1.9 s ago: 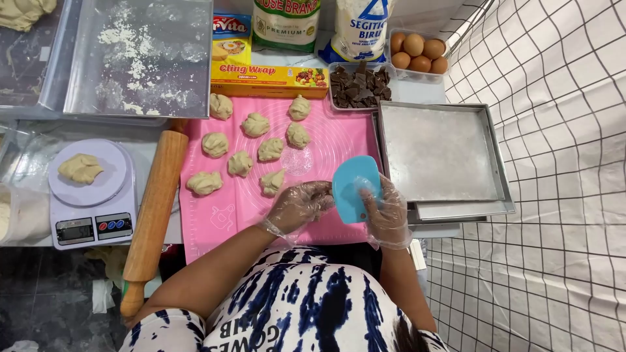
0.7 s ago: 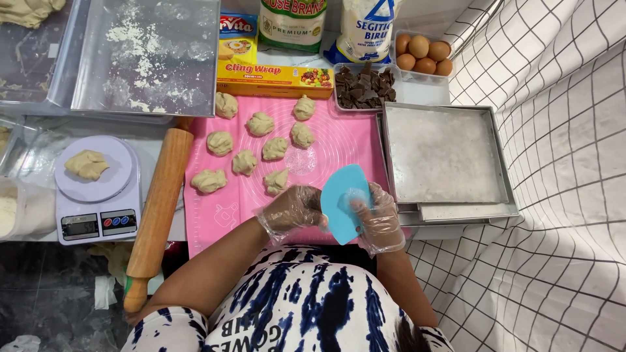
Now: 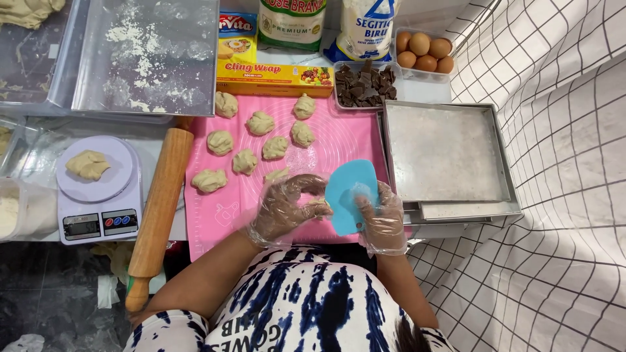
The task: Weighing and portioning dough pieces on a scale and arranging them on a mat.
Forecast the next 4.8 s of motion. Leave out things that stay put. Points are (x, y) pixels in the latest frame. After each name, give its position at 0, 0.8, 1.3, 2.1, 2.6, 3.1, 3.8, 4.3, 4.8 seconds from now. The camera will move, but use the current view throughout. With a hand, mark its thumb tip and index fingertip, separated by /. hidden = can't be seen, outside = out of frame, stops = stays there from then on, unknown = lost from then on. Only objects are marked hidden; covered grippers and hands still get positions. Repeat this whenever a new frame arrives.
blue dough scraper: (351, 196) (351, 195) (377, 190) (387, 186) (392, 185) (392, 186) (380, 185) (364, 193) (361, 195)
left hand: (324, 203)/(329, 184) (323, 201)/(331, 194) (175, 145)/(173, 146) (71, 162)/(59, 151) (42, 162)/(10, 153) (35, 156)/(11, 157) (206, 188)/(206, 161) (316, 213)/(335, 190) (330, 205)/(335, 195)
right hand: (350, 194)/(359, 184) (348, 193)/(356, 186) (378, 187)/(394, 182) (395, 187)/(409, 178) (401, 185)/(412, 178) (384, 214)/(400, 187) (384, 184)/(400, 179) (368, 191)/(378, 186) (363, 195)/(372, 184)

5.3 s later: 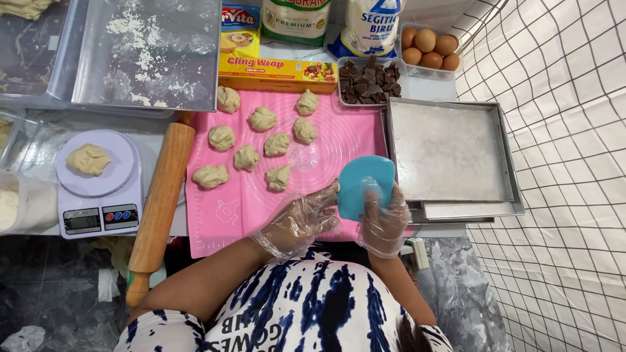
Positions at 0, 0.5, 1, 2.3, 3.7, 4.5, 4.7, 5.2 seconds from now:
blue dough scraper: (366, 186) (371, 180) (370, 177) (398, 176) (403, 176) (404, 176) (404, 177) (359, 175)
left hand: (335, 223)/(341, 188) (349, 223)/(348, 181) (350, 216)/(341, 176) (304, 191)/(318, 177) (25, 161)/(13, 139) (24, 156)/(16, 142) (34, 153)/(26, 143) (307, 206)/(297, 185)
right hand: (369, 188)/(382, 181) (374, 184)/(383, 186) (371, 172)/(373, 173) (404, 178)/(412, 178) (414, 177)/(414, 173) (415, 179)/(416, 173) (416, 177)/(415, 174) (358, 178)/(372, 172)

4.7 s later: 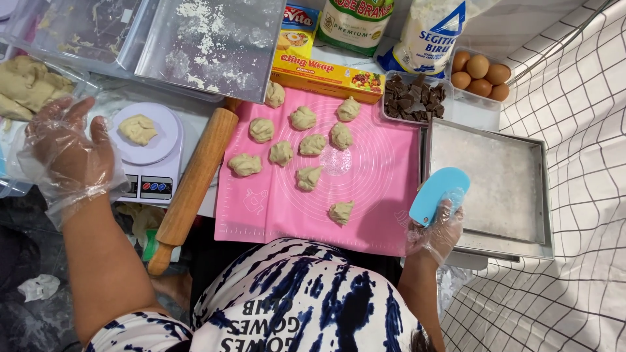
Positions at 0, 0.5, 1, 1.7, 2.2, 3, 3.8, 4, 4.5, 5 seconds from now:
blue dough scraper: (439, 196) (393, 186) (383, 191) (379, 198) (377, 193) (388, 194) (413, 195) (419, 194) (421, 193) (425, 196)
left hand: (99, 113)/(92, 102) (342, 206)/(336, 185) (354, 208)/(362, 188) (339, 212)/(348, 192) (333, 198)/(339, 195) (342, 201)/(347, 189) (240, 132)/(237, 128) (136, 116)/(125, 119) (111, 118)/(103, 106) (62, 113)/(68, 105)
right hand: (452, 198)/(450, 195) (394, 188)/(406, 185) (385, 191)/(394, 187) (380, 208)/(406, 192) (377, 201)/(394, 187) (392, 198)/(405, 190) (416, 203)/(433, 194) (423, 203)/(440, 194) (426, 203)/(437, 193) (432, 204)/(444, 197)

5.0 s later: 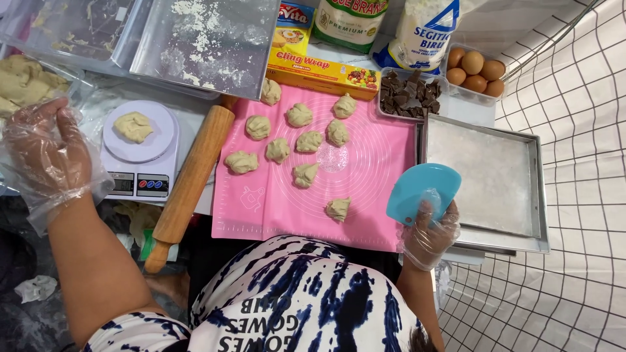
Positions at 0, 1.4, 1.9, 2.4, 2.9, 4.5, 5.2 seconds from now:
blue dough scraper: (423, 193) (425, 194) (434, 195) (442, 201) (433, 201) (398, 199) (380, 194)
small dough piece: (133, 126) (108, 121) (169, 97) (386, 141) (377, 143) stops
left hand: (59, 112)/(66, 104) (109, 132)/(111, 107) (169, 92)/(157, 75) (383, 153)/(386, 147) (391, 157)/(401, 141) (340, 190)/(351, 194) (345, 224)/(349, 211)
right hand: (429, 201)/(441, 194) (436, 199)/(448, 194) (445, 200)/(454, 197) (449, 208)/(462, 206) (435, 206)/(449, 202) (395, 194)/(406, 190) (384, 197)/(395, 190)

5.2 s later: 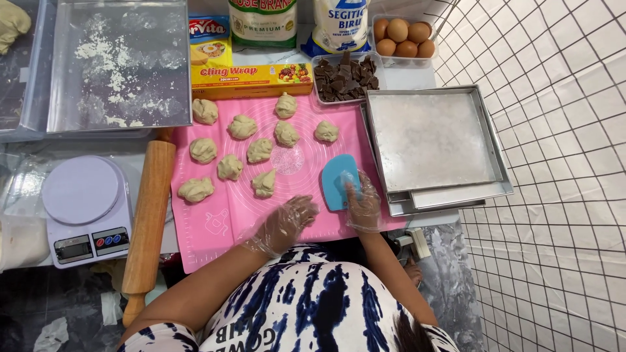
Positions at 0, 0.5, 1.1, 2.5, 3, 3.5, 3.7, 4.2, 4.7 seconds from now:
clear plastic dough container: (20, 66) (20, 66) (20, 66) (20, 66) (20, 66) (20, 66) outside outside outside
large dough lump: (12, 23) (12, 23) (12, 23) (12, 23) (12, 23) (12, 23) (12, 23) outside outside
left hand: (315, 220)/(315, 207) (322, 209)/(323, 186) (321, 205)/(322, 190) outside outside outside outside (17, 168)/outside outside

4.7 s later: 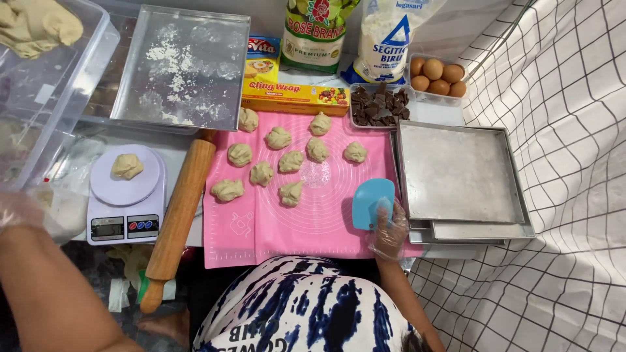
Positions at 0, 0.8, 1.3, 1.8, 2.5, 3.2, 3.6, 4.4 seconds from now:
blue dough scraper: (373, 203) (383, 210) (362, 210) (356, 204) (384, 211) (344, 204) stops
clear plastic dough container: (34, 93) (327, 212) (323, 213) (322, 209) (321, 208) (320, 207) (320, 206) (317, 202)
large dough lump: (37, 25) (364, 197) (356, 191) (353, 187) (361, 194) (350, 200) (349, 200) (348, 206)
left hand: (33, 169)/(30, 157) (269, 224)/(267, 219) (263, 233)/(267, 229) (276, 235)/(269, 224) (265, 224)/(260, 216) (263, 222)/(259, 211) (261, 218)/(254, 208) (256, 209)/(253, 200)
right hand: (377, 208)/(386, 199) (386, 223)/(387, 215) (370, 216)/(369, 214) (351, 213)/(361, 202) (392, 217)/(395, 206) (360, 210)/(355, 204) (354, 208)/(354, 199) (354, 213)/(356, 204)

